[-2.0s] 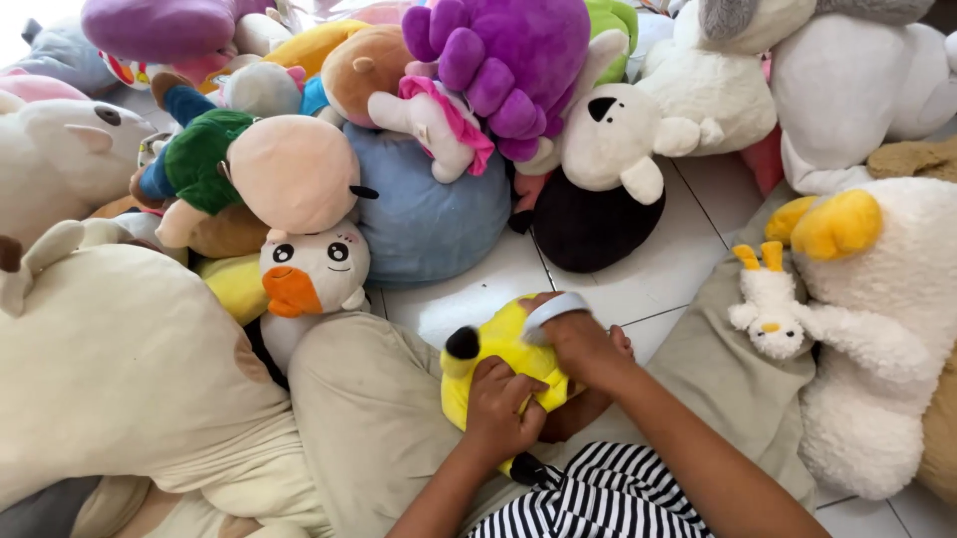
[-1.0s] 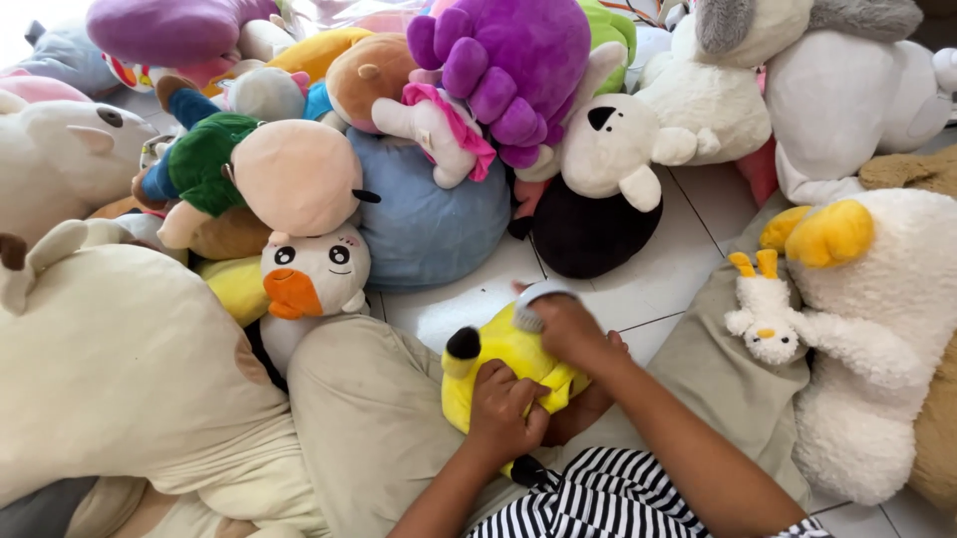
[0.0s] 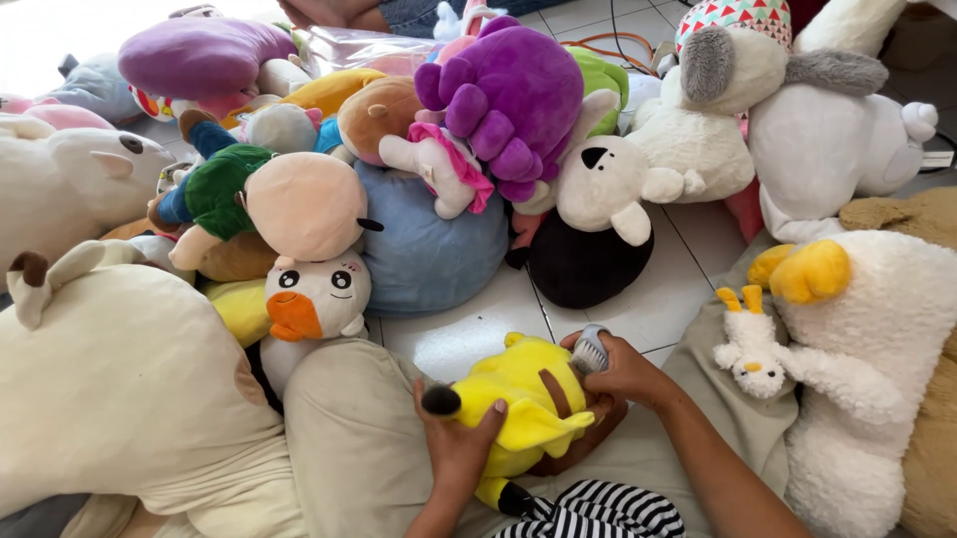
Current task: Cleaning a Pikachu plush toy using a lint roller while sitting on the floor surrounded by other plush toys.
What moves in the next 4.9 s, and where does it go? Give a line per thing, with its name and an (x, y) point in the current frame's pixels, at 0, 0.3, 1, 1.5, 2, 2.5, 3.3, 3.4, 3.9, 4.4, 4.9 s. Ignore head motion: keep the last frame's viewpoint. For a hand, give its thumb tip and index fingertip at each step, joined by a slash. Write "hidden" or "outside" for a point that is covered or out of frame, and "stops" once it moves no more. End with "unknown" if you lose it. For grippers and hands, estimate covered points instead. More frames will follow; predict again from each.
yellow Pikachu plush: (516, 400) (509, 339) (515, 350) (517, 352) (524, 356) (524, 358) (529, 365) (521, 371) (529, 359) (543, 345) (507, 348)
gray-white lint brush with loop handle: (591, 350) (600, 328) (589, 324) (620, 314) (590, 303) (604, 317) (596, 310) (552, 319) (599, 322) (612, 319) (575, 352)
left hand: (501, 401)/(415, 380) (502, 382)/(472, 363) (507, 390)/(485, 390) (507, 401)/(487, 399) (512, 414)/(501, 410) (517, 418)/(506, 413) (517, 416)/(523, 418) (516, 417)/(522, 418) (513, 407)/(498, 410) (486, 392)/(483, 375) (546, 368)/(533, 339)
right hand: (589, 383)/(563, 351) (578, 357)/(573, 313) (569, 356)/(570, 301) (601, 330)/(597, 288) (586, 327)/(574, 281) (603, 336)/(593, 294) (594, 336)/(570, 295) (557, 334)/(536, 301) (590, 349)/(581, 325) (588, 348)/(582, 318) (556, 370)/(542, 339)

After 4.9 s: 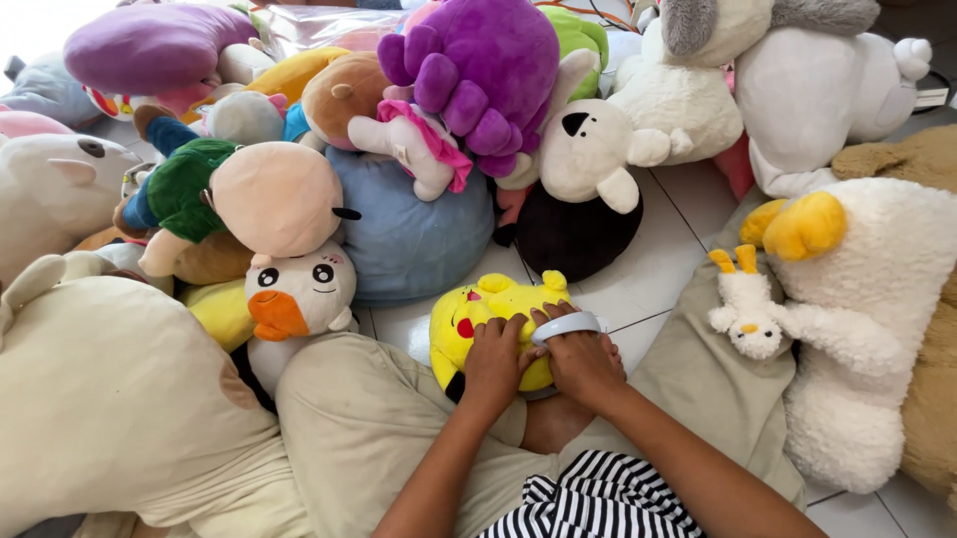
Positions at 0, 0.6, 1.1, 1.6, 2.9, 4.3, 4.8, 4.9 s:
yellow Pikachu plush: (498, 329) (503, 337) (508, 344) (509, 346) (495, 331) (504, 331) stops
gray-white lint brush with loop handle: (567, 327) (572, 313) (584, 298) (592, 287) (551, 326) (514, 318) (520, 314) (549, 270)
left hand: (539, 346)/(523, 317) (496, 348)/(506, 351) (502, 347)/(512, 352) (508, 345)/(516, 351) (494, 334)/(503, 342) (552, 399)/(545, 375) (552, 400)/(537, 392) (543, 400)/(538, 382)
right hand: (549, 348)/(533, 317) (551, 329)/(548, 288) (549, 306)/(554, 283) (556, 295)/(562, 263) (519, 330)/(529, 309) (488, 346)/(483, 319) (497, 339)/(484, 310) (519, 297)/(512, 267)

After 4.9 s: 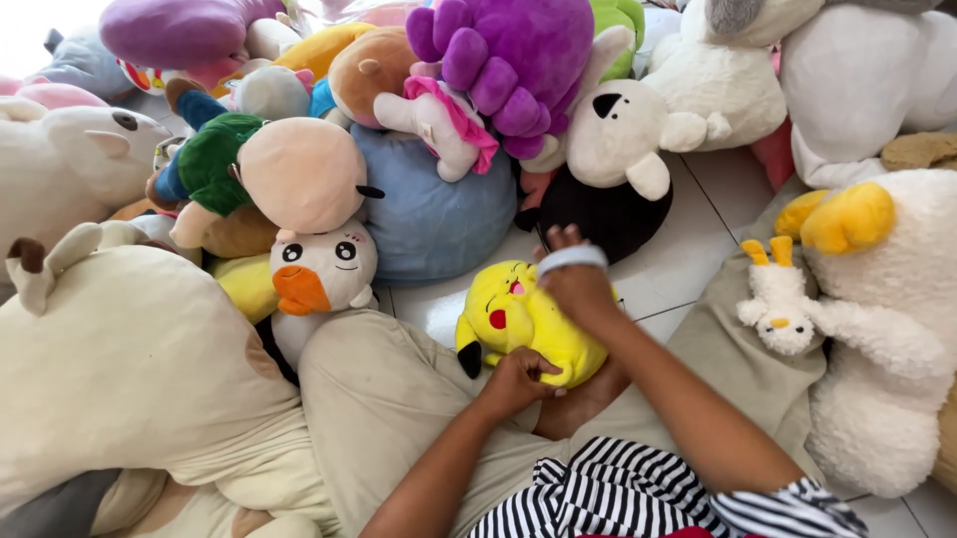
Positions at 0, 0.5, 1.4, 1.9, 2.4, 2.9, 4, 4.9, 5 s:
yellow Pikachu plush: (529, 323) (534, 331) (563, 336) (561, 334) (558, 330) (547, 328) (542, 319) (548, 330) (550, 322)
gray-white lint brush with loop handle: (571, 262) (616, 277) (580, 317) (609, 285) (628, 278) (618, 294) (614, 302) (584, 259) (594, 239)
left hand: (561, 392)/(557, 373) (565, 393)/(560, 373) (527, 344)/(528, 343) (521, 339)/(521, 327) (504, 337)/(515, 328) (487, 329)/(500, 325) (529, 345)/(475, 323) (526, 361)/(513, 322) (526, 362)/(514, 322)
right hand: (540, 288)/(534, 257) (583, 290)/(585, 256) (532, 342)/(546, 315) (581, 310)/(583, 275) (589, 294)/(598, 287) (583, 311)/(590, 303) (581, 306)/(590, 306) (550, 276)/(548, 254) (559, 256)/(560, 230)

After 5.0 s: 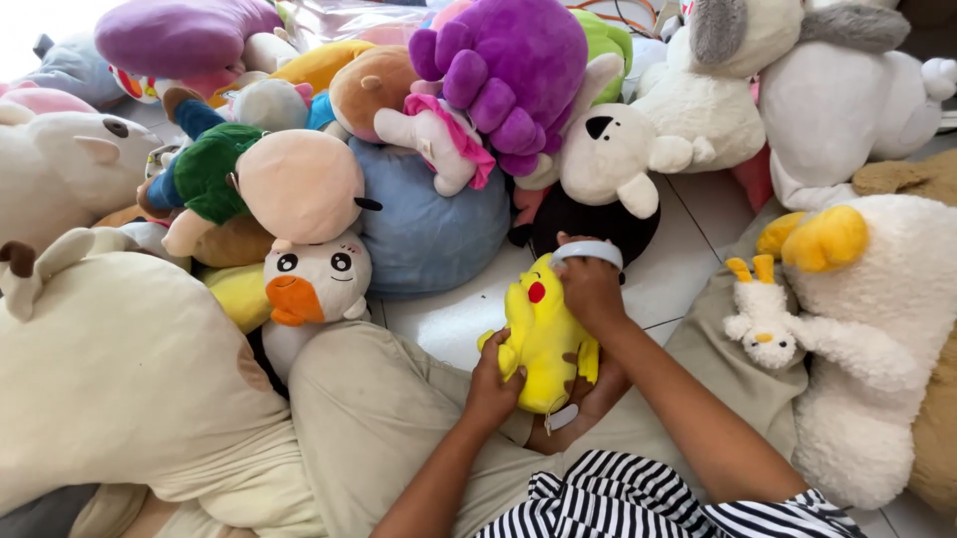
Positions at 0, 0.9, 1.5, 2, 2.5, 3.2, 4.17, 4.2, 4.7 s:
yellow Pikachu plush: (543, 335) (540, 334) (524, 333) (517, 345) (522, 354) (516, 357) (516, 361) (516, 357) (520, 353)
gray-white lint brush with loop handle: (586, 254) (578, 278) (586, 289) (600, 286) (611, 284) (560, 304) (537, 331) (540, 328) (526, 337)
left hand: (519, 374)/(507, 334) (517, 369)/(502, 332) (502, 343)/(492, 285) (532, 282)/(516, 280) (519, 291)/(522, 305) (500, 295)/(516, 311) (493, 304)/(492, 329) (492, 306)/(490, 331) (474, 308)/(485, 331)
right hand: (552, 270)/(553, 244) (544, 293)/(547, 278) (568, 292)/(573, 299) (575, 296)/(583, 272) (595, 298)/(606, 261) (541, 315)/(550, 285) (521, 339)/(517, 309) (523, 334)/(524, 303) (505, 363)/(504, 321)

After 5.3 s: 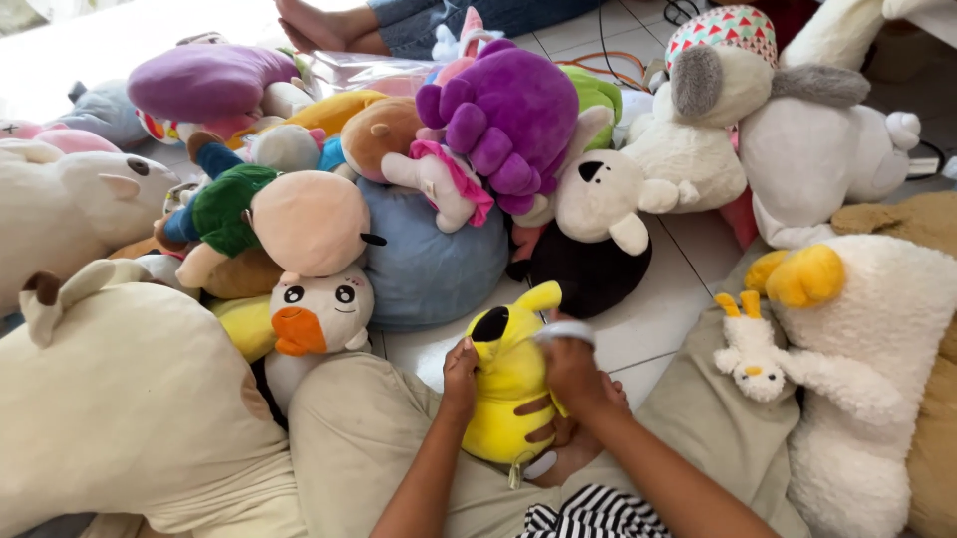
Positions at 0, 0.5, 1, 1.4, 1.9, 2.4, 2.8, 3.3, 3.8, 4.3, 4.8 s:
yellow Pikachu plush: (510, 383) (514, 385) (522, 394) (536, 385) (533, 364) (512, 385) (487, 389) (494, 401) stops
gray-white lint brush with loop handle: (565, 335) (547, 343) (549, 330) (566, 320) (584, 310) (561, 339) (524, 367) (522, 362) (521, 371) (518, 363) (521, 357)
left hand: (464, 343)/(488, 353) (461, 350)/(486, 359) (482, 371)/(500, 384) (485, 369)/(501, 394) (496, 380)/(501, 391) (534, 364)/(524, 335) (498, 364)/(499, 353) (463, 373)/(482, 400) (471, 386)/(479, 414) (476, 391)/(483, 415) (484, 391)/(491, 415)
right hand: (539, 344)/(546, 317) (521, 355)/(522, 330) (519, 347)/(518, 317) (571, 341)/(580, 343) (555, 331)/(566, 325) (544, 341)/(558, 321) (507, 377)/(508, 340) (504, 380)/(499, 365) (516, 388)/(496, 365) (504, 382)/(498, 354) (506, 380)/(500, 346)

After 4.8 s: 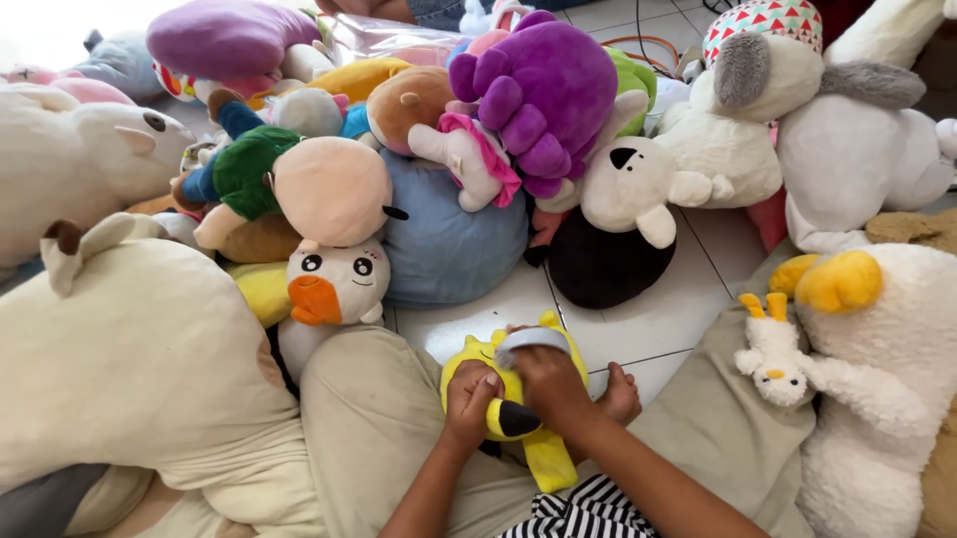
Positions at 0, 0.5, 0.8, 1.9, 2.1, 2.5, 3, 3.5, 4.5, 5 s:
gray-white lint brush with loop handle: (531, 344) (532, 352) (613, 332) (578, 324) (540, 337) (606, 329) (579, 324) (580, 323) (542, 352) (545, 339)
left hand: (493, 375)/(499, 400) (495, 377)/(501, 401) (495, 377)/(501, 402) (508, 381)/(509, 408) (505, 384)/(506, 409) (509, 385)/(507, 413) (538, 409)/(528, 437) (509, 397)/(467, 351) (481, 416)/(469, 386) (481, 418)/(467, 385)
right hand: (515, 367)/(511, 332) (531, 368)/(514, 344) (600, 342)/(609, 322) (563, 338)/(562, 318) (533, 356)/(527, 325) (585, 341)/(591, 324) (563, 338)/(566, 315) (559, 338)/(566, 314) (539, 367)/(517, 353) (529, 358)/(524, 324)

